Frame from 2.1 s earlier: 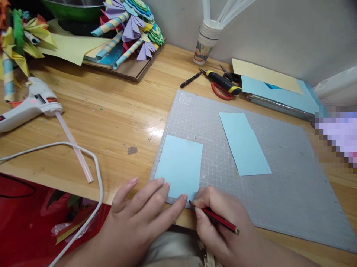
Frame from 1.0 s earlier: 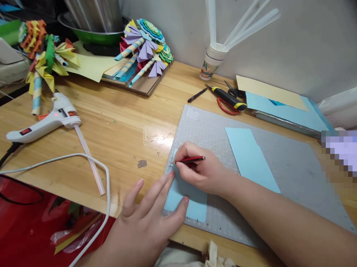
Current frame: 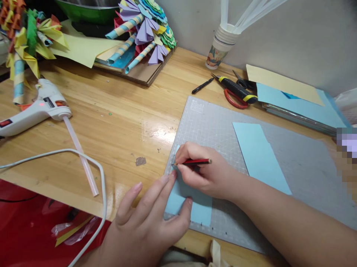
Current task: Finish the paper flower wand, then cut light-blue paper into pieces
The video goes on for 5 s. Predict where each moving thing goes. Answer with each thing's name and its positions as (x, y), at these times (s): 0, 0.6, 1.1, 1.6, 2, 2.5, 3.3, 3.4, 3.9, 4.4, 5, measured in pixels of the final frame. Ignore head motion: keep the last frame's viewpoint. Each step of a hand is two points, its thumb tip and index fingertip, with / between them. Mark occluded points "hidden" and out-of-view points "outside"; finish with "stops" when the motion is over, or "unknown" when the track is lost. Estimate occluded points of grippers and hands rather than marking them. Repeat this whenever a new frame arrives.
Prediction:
red and black pencil: (194, 162) (195, 162) (226, 129) (215, 142) hidden (286, 218) (222, 215) (224, 215) (225, 218) stops
squarish light-blue paper: (191, 196) (191, 196) (191, 185) (188, 185) (271, 160) (221, 180) (210, 164) stops
left hand: (178, 208)/(187, 203) (177, 210)/(186, 205) (177, 217)/(187, 204) (174, 228)/(189, 205) (174, 219)/(164, 188) (207, 198)/(200, 197) (197, 165)/(188, 165) (197, 167)/(188, 166) (196, 167)/(188, 165) (192, 161)/(189, 161) (187, 156)/(189, 158)
right hand: (182, 170)/(183, 173) (182, 170)/(184, 173) (207, 126)/(208, 130) (198, 151)/(200, 142) unknown

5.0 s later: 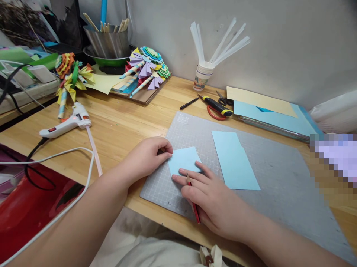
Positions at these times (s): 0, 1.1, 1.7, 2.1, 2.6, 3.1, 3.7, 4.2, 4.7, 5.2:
red and black pencil: (193, 201) (193, 203) (200, 205) (217, 196) (220, 187) (219, 185) (219, 185) (220, 187) (275, 177) (236, 190)
squarish light-blue paper: (184, 161) (185, 161) (186, 163) (186, 163) (188, 158) (190, 159) (186, 164) (190, 163) (197, 163) (207, 162)
left hand: (170, 154)/(171, 156) (174, 164)/(172, 159) (174, 164)/(172, 159) (174, 164)/(172, 159) (192, 181)/(200, 176) (186, 180)/(201, 174) (154, 192)/(177, 184) (182, 175)/(180, 162) unknown
right hand: (198, 203)/(182, 202) (195, 204)/(182, 202) (204, 205)/(188, 183) (222, 195)/(206, 175) (224, 182)/(214, 182) (225, 182)/(217, 184) (224, 185)/(218, 186) (226, 186)/(216, 186) (240, 174)/(263, 174) (227, 177)/(229, 189)

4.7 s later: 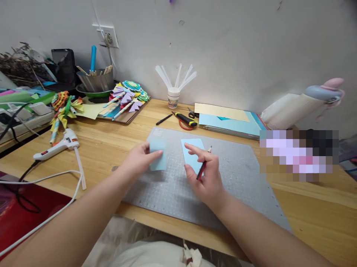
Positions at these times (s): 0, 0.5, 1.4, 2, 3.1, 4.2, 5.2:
red and black pencil: (203, 166) (185, 181) (175, 188) (185, 173) (176, 197) (182, 194) (188, 170)
squarish light-blue paper: (161, 165) (163, 163) (161, 174) (162, 171) (163, 170) (162, 171) (165, 167)
right hand: (186, 168)/(193, 165) (182, 173)/(177, 180) (177, 188)/(159, 180) (178, 178)/(179, 175) (175, 194)/(170, 196) (184, 188)/(181, 193) (186, 173)/(186, 173)

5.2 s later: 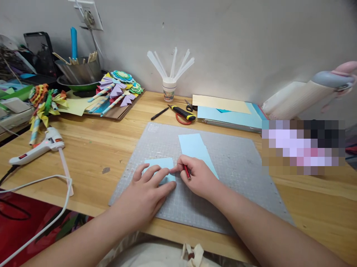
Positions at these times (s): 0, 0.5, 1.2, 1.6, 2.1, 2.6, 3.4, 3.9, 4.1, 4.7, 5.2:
red and black pencil: (186, 171) (186, 171) (186, 173) (189, 164) (190, 161) (188, 167) (185, 169) (191, 158) (191, 160) (187, 161) (191, 165)
squarish light-blue paper: (161, 168) (160, 171) (160, 172) (162, 173) (165, 191) (165, 182) (167, 184) (166, 169) (167, 168) (169, 171) (171, 172)
left hand: (167, 191)/(175, 186) (151, 193)/(161, 189) (144, 183)/(144, 176) (153, 186)/(154, 183) (143, 177)/(152, 190) (147, 174)/(157, 173) (152, 174)/(162, 166) (149, 174)/(158, 164) (152, 174)/(159, 166) stops
right hand: (184, 173)/(184, 174) (185, 174)/(183, 175) (185, 174)/(183, 176) (180, 165)/(178, 163) (175, 167)/(184, 164) (181, 168)/(182, 168) (185, 170)/(182, 168) (182, 157)/(187, 159) (180, 159)/(187, 160) (182, 162)/(185, 161) (182, 165)/(187, 166)

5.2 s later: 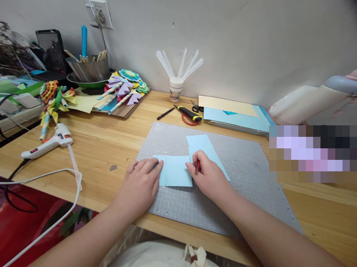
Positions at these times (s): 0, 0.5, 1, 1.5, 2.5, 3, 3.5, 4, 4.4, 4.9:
red and black pencil: (197, 165) (194, 172) (195, 174) (197, 166) (175, 186) (158, 193) (161, 190) (160, 188) (160, 188) (162, 198)
squarish light-blue paper: (177, 171) (178, 173) (179, 174) (181, 162) (174, 157) stops
small light-blue paper strip: (160, 169) (159, 170) (159, 170) (157, 170) (154, 191) (148, 202) (153, 203) (152, 201) (152, 200) (145, 198)
left hand: (158, 175)/(165, 165) (158, 177)/(163, 176) (159, 177)/(162, 177) (153, 165)/(157, 159) (138, 189)/(135, 175) (114, 216)/(122, 207) (114, 218)/(126, 204) (116, 218)/(126, 202) (116, 218)/(126, 202) (121, 199)/(119, 179)
right hand: (189, 165)/(194, 166) (193, 174)/(193, 172) (194, 181)/(192, 175) (196, 168)/(196, 165) (165, 191)/(168, 191) (154, 193)/(151, 193) (156, 192)/(153, 193) (155, 188)/(154, 189) (155, 189)/(153, 189) (155, 197)/(151, 207)

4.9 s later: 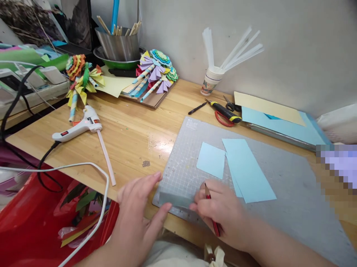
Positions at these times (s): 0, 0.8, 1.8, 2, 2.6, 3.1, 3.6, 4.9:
red and black pencil: (211, 210) (261, 169) (237, 197) (237, 195) (248, 188) (254, 195) (256, 193) (246, 195)
squarish light-blue paper: (211, 160) (211, 160) (204, 175) (205, 176) (209, 174) (210, 175) (210, 175) (207, 172)
small light-blue paper strip: (177, 199) (144, 133) stops
left hand: (162, 201)/(162, 180) (193, 148)/(193, 142) (202, 188)/(201, 192) (214, 196)/(207, 195) (218, 186)/(210, 189) (216, 187)/(210, 189) (217, 187)/(211, 189) (219, 196)/(225, 194)
right hand: (199, 205)/(200, 219) (247, 166)/(246, 164) (225, 203)/(236, 205) (227, 195)/(235, 200) (240, 192)/(242, 193) (248, 192)/(252, 199) (250, 191)/(255, 197) (244, 192)/(232, 191)

